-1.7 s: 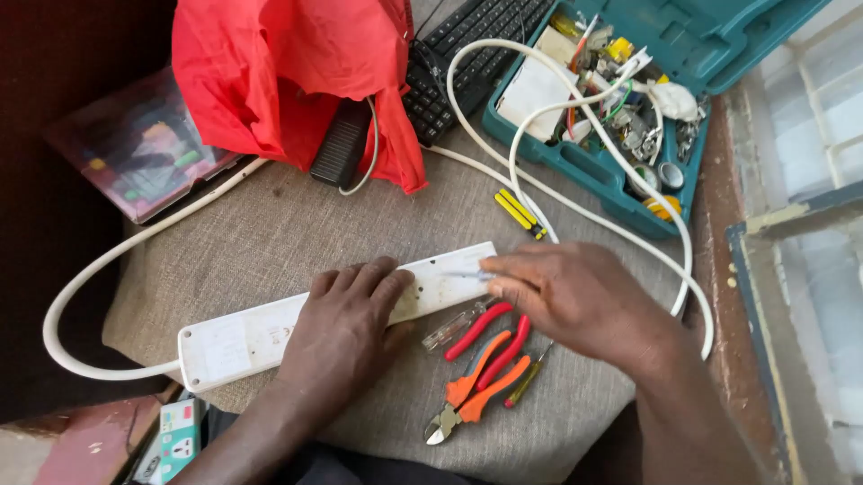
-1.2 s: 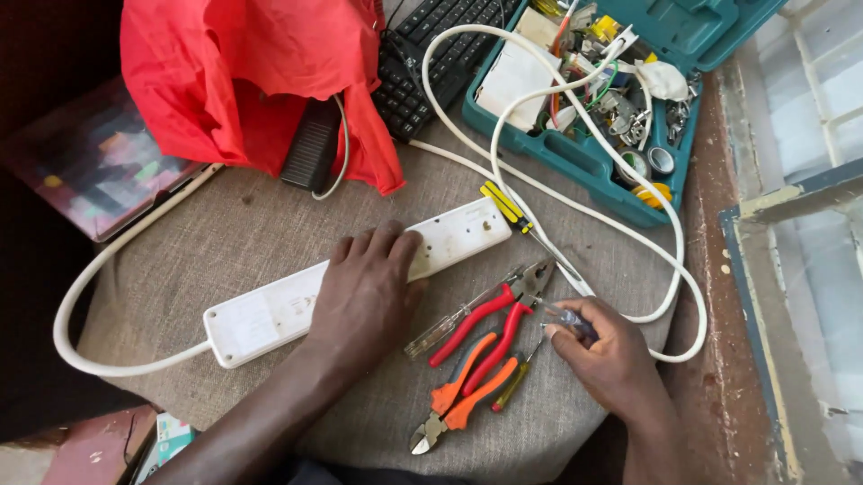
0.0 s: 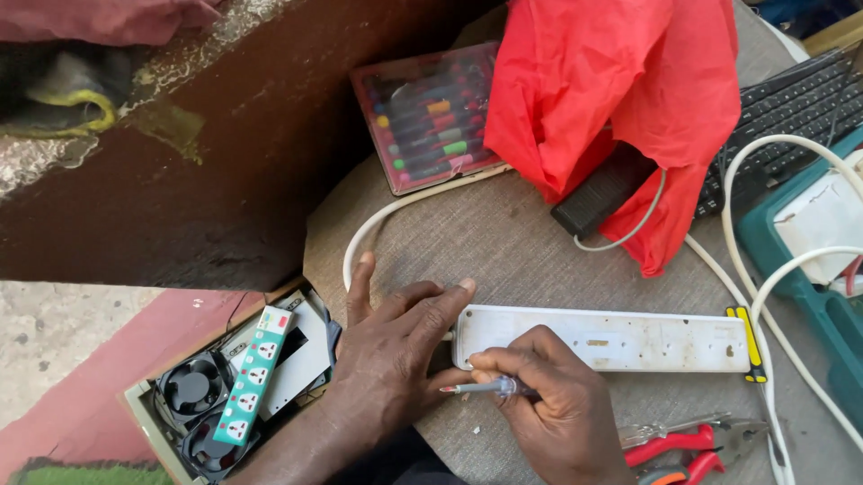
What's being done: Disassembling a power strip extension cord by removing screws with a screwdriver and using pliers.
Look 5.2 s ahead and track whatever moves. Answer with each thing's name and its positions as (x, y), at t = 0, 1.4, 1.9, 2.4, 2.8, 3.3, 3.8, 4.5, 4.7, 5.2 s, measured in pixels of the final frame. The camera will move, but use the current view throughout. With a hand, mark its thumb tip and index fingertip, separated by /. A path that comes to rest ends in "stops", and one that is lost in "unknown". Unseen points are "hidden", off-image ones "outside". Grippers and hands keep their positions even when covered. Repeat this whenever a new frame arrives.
white power strip with cord: (604, 341) (603, 351) (613, 354) (609, 355) (607, 355) (604, 354) (603, 357) (599, 360) stops
clear blue-handled screwdriver: (502, 387) (523, 348) (552, 392) (544, 398) (538, 397) (542, 401) (512, 396) (521, 376) (516, 379) (506, 391)
left hand: (489, 373)/(467, 282) (479, 382)/(469, 314) (475, 380)/(464, 356) (474, 378)/(462, 354) (474, 377)/(460, 357) (474, 378)/(461, 362) (473, 375)/(458, 354) (473, 377)/(456, 347) stops
right hand: (484, 380)/(474, 357) (528, 381)/(530, 335) (555, 412)/(564, 370) (549, 415)/(564, 372) (545, 418)/(558, 377) (552, 420)/(558, 378) (499, 409)/(503, 374) (521, 394)/(521, 350) (494, 389)/(522, 350) (474, 394)/(488, 379)

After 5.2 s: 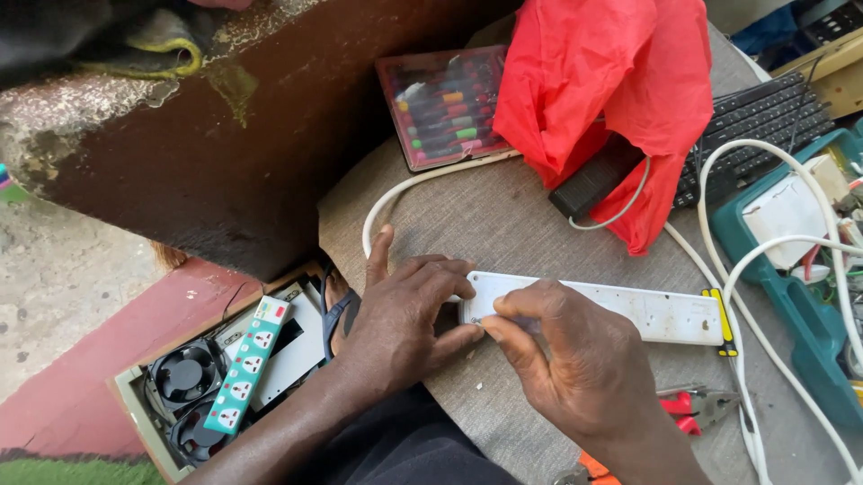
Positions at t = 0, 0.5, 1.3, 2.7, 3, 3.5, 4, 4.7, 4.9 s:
right hand: (491, 326)/(506, 309) (505, 309)/(535, 267) (498, 289)/(525, 248) (485, 301)/(519, 255) (495, 312)/(522, 264) (486, 345)/(524, 282) (518, 336)/(508, 281) (499, 314)/(518, 294) (486, 334)/(514, 283)

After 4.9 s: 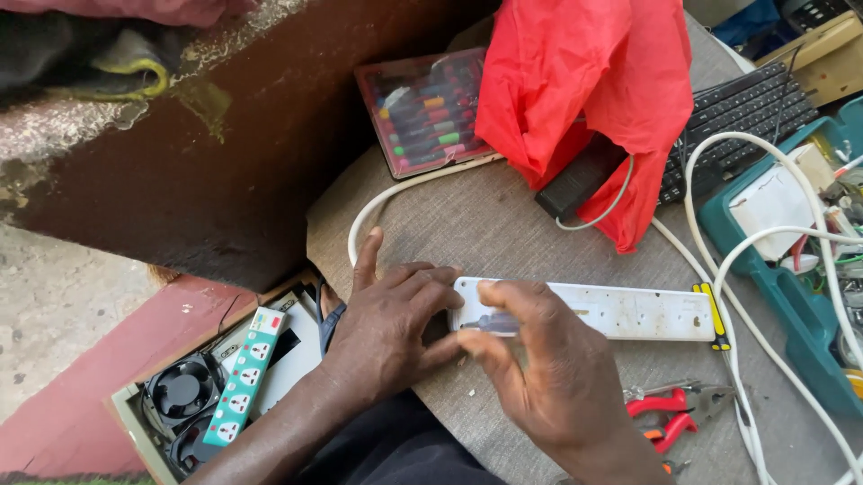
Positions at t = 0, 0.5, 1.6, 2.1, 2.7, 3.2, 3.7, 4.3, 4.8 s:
white power strip with cord: (584, 311) (590, 313) (597, 315) (581, 315) (573, 319) (534, 316) (543, 318) (572, 323) (573, 320)
clear blue-handled screwdriver: (494, 323) (498, 324) (502, 319) (832, 472) (740, 449) (731, 446) (724, 448) (712, 452) (726, 450)
left hand: (473, 333)/(453, 309) (473, 327)/(451, 318) (466, 327)/(459, 308) (467, 346)/(470, 278) (457, 338)/(472, 278) (415, 324)/(445, 266) (459, 323)/(472, 268) (443, 323)/(474, 272) (448, 323)/(473, 271)
right hand: (465, 342)/(491, 289) (463, 327)/(493, 298) (472, 313)/(504, 305) (807, 457)/(785, 439) (718, 431)/(715, 422) (717, 429)/(713, 423) (708, 425)/(702, 420) (690, 430)/(684, 427) (703, 428)/(701, 425)

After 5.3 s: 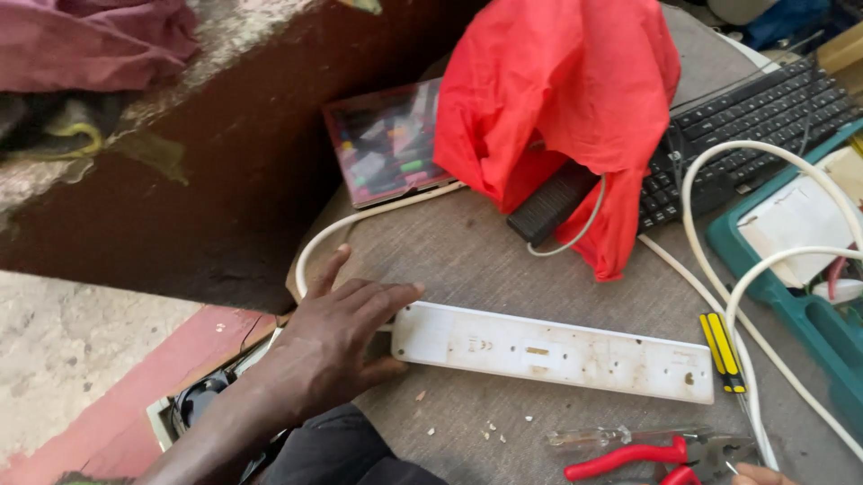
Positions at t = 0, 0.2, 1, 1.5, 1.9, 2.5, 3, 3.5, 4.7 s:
white power strip with cord: (550, 353) (537, 352) (495, 353) (502, 354) (503, 357) (509, 358) stops
clear blue-handled screwdriver: (740, 476) (629, 407) (422, 295) (464, 274) (401, 295) (403, 296) (394, 314) (398, 322) (412, 295)
left hand: (402, 367)/(417, 292) (400, 373)/(404, 292) (397, 371)/(388, 298) (395, 374)/(386, 298) (395, 373)/(390, 299) stops
right hand: (714, 449)/(710, 438) (594, 394)/(592, 385) (400, 308)/(412, 307) (431, 277)/(437, 271) (397, 304)/(413, 250) (400, 303)/(407, 247) (397, 330)/(384, 270) (409, 342)/(394, 292) (407, 301)/(405, 248)

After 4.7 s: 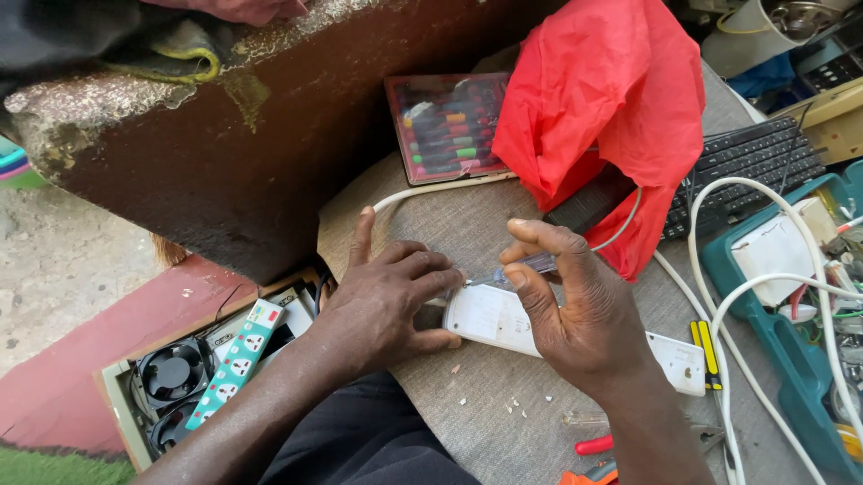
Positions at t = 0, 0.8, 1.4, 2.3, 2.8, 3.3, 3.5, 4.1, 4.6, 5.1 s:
clear blue-handled screwdriver: (520, 269) (515, 278) (512, 285) (508, 273) (502, 266) (501, 270) (502, 264) (507, 269) stops
right hand: (515, 275)/(519, 227) (506, 283)/(502, 250) (518, 296)/(503, 269) (481, 266)/(494, 220) (469, 267)/(498, 200) (481, 284)/(485, 201) (464, 265)/(488, 208) (479, 260)/(484, 194) (475, 278)/(490, 205) (486, 278)/(480, 218)

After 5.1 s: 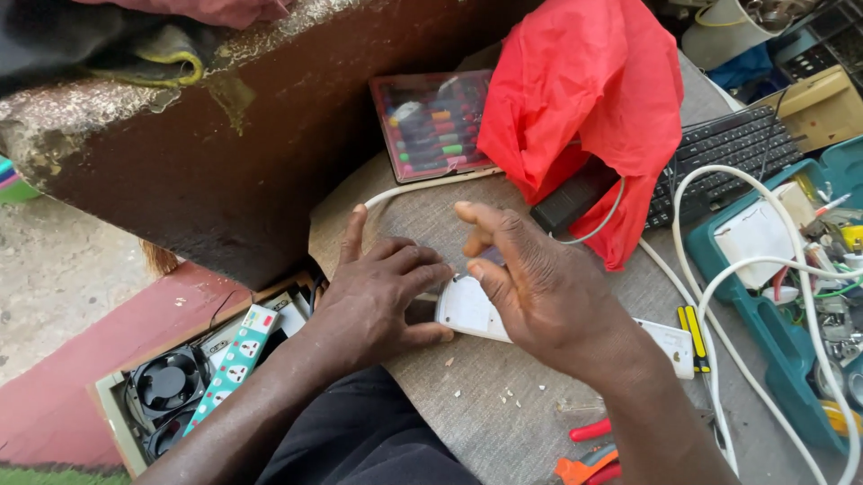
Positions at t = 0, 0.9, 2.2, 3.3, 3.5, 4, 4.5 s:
white power strip with cord: (566, 327) (568, 332) (563, 325) (566, 325) (570, 324) (565, 315) (569, 309)
left hand: (452, 335)/(449, 270) (451, 338)/(449, 273) (453, 341)/(450, 273) (471, 328)/(451, 284) (444, 287)/(453, 281) (454, 345)/(455, 247) (458, 342)/(462, 247)
right hand: (471, 269)/(462, 210) (494, 292)/(480, 289) (476, 279)/(477, 279) (472, 273)/(476, 256) (461, 285)/(462, 259) (503, 302)/(488, 299) (473, 286)/(489, 259)

